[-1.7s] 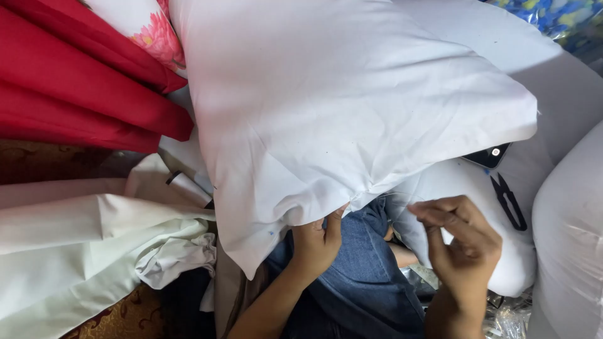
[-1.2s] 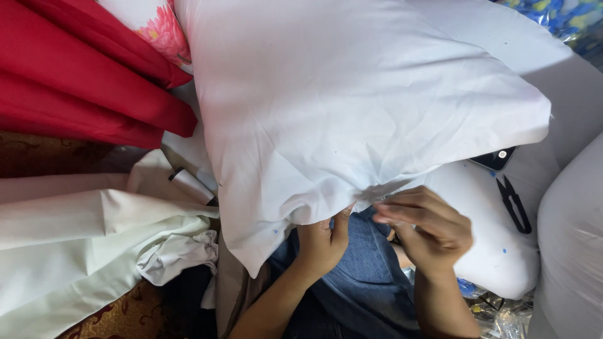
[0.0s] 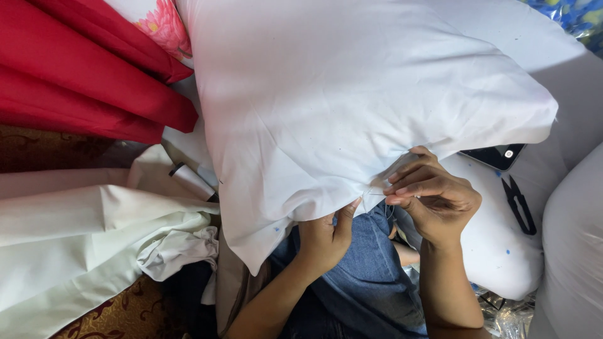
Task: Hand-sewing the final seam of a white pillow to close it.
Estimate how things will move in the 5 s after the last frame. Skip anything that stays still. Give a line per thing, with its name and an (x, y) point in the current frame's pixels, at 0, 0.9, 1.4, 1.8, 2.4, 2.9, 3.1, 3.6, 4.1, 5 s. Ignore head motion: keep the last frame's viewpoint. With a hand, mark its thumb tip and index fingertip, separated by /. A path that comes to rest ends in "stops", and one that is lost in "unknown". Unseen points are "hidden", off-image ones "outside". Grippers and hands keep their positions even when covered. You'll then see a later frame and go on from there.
sewing needle with white thread: (378, 195) (375, 194) (373, 195) (376, 197) (378, 194) (376, 194) (375, 194) (372, 199) (370, 202) (371, 210)
left hand: (356, 200)/(351, 185) (356, 200)/(351, 183) (355, 202)/(349, 186) (367, 209)/(353, 185) (360, 210)/(349, 186) (357, 210)/(349, 185) (356, 209)/(350, 184) (359, 212)/(353, 185) (361, 214)/(350, 186) (367, 215)/(350, 186)
right hand: (384, 198)/(399, 199) (378, 196)/(393, 200) (376, 196)/(389, 196) (383, 194)/(396, 190) (379, 186)/(392, 179) (377, 182)/(388, 175) (376, 182)/(387, 175) (375, 187)/(386, 178) (368, 202)/(378, 189) (378, 223)/(382, 218)

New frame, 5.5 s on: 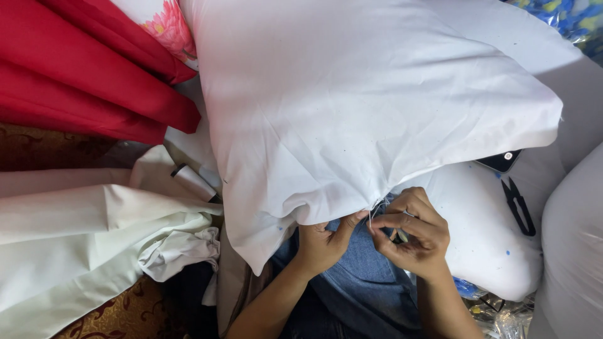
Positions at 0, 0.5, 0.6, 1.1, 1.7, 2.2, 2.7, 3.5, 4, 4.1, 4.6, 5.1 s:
sewing needle with white thread: (371, 218) (390, 194) (381, 201) (363, 216) (369, 212) (358, 244) (356, 239) (352, 230) (309, 317) (302, 322) (321, 286) (343, 252)
left hand: (370, 214)/(352, 185) (366, 212)/(351, 184) (367, 213)/(352, 185) (362, 214)/(358, 197) (365, 212)/(364, 196) (359, 212)/(366, 208) stops
right hand: (369, 225)/(371, 227) (409, 182)/(413, 188) (400, 199)/(406, 208) (364, 211)/(366, 227) (378, 215)/(377, 223) (352, 240)/(360, 243) unknown

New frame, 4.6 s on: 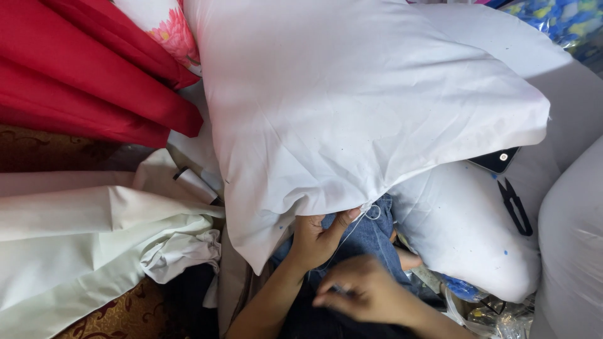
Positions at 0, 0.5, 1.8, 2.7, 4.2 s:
sewing needle with white thread: (321, 282) (342, 249) (381, 215) (371, 205) (366, 207)
left hand: (356, 209)/(361, 199) (357, 210)/(362, 201) (351, 209)/(326, 177) (351, 210)/(322, 181) (355, 210)/(319, 178)
right hand: (317, 299)/(321, 294) (340, 253)/(341, 250) (401, 212)/(394, 210) (392, 206)/(385, 206) (384, 203)/(375, 202)

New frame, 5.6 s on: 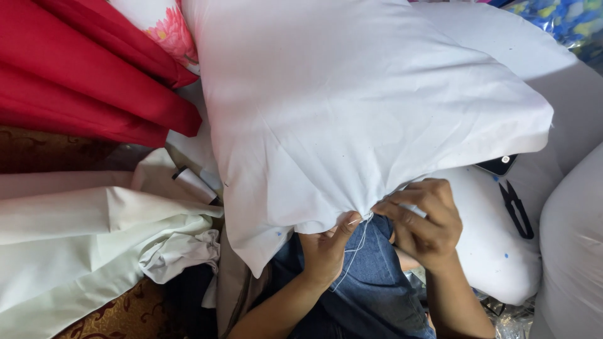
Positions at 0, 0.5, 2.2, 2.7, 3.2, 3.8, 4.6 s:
sewing needle with white thread: (360, 218) (351, 223) hidden hidden hidden (431, 212) (404, 214)
left hand: (357, 218)/(324, 184) (359, 220)/(332, 193) (359, 219)/(344, 196) (357, 217)/(331, 184) (354, 217)/(337, 187) (384, 329)/(388, 334) (317, 257)/(325, 249)

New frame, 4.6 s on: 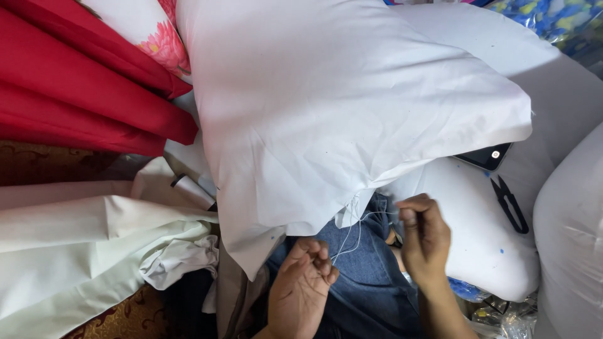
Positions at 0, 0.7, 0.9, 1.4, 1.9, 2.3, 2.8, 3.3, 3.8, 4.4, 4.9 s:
sewing needle with white thread: (392, 213) (341, 262) (326, 310) (352, 226) (361, 236) (343, 277) (318, 312) (385, 271) (372, 216) (340, 267) (350, 280)
left hand: (307, 258)/(315, 250) (319, 245)/(320, 231) (329, 247)/(344, 241) (354, 230)/(361, 225) (360, 235)/(355, 217) (359, 232)/(359, 225) (358, 225)/(361, 229) (341, 213)/(342, 203) (336, 211)/(343, 205) (334, 218)/(339, 209) (336, 232)/(343, 237)
right hand: (404, 211)/(399, 210) (345, 266)/(342, 270) (324, 321)/(325, 319) (354, 320)/(367, 308) (363, 237)/(403, 255) (342, 288)/(390, 302) outside/(328, 338) (390, 260)/(443, 282) (386, 218)/(379, 200) (336, 228)/(358, 244) (332, 260)/(332, 259)

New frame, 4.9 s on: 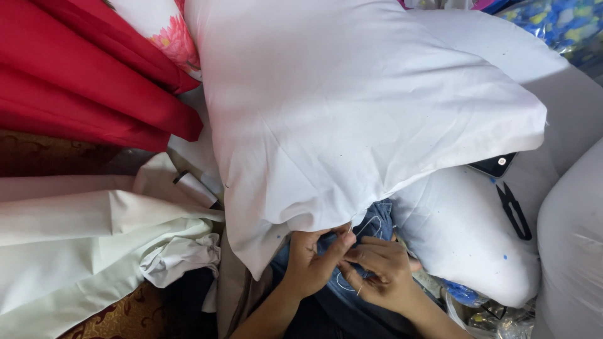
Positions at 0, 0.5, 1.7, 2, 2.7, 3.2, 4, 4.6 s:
sewing needle with white thread: (359, 282) (391, 239) (401, 208) (400, 205) (380, 217) (367, 225) (415, 247) (394, 232)
left hand: (347, 234)/(352, 239) (346, 241)/(351, 249) (322, 279)/(324, 283) (317, 274)/(320, 281) (305, 243)/(316, 218) (310, 248)/(307, 218) (361, 227)/(355, 210) (345, 250)/(319, 219)
right hand: (340, 262)/(341, 261) (523, 143)/(521, 177) (583, 88)/(581, 108) (578, 82)/(570, 106) (477, 203)/(446, 231) (377, 218)/(373, 224) (464, 274)/(459, 254) (426, 234)/(416, 231)

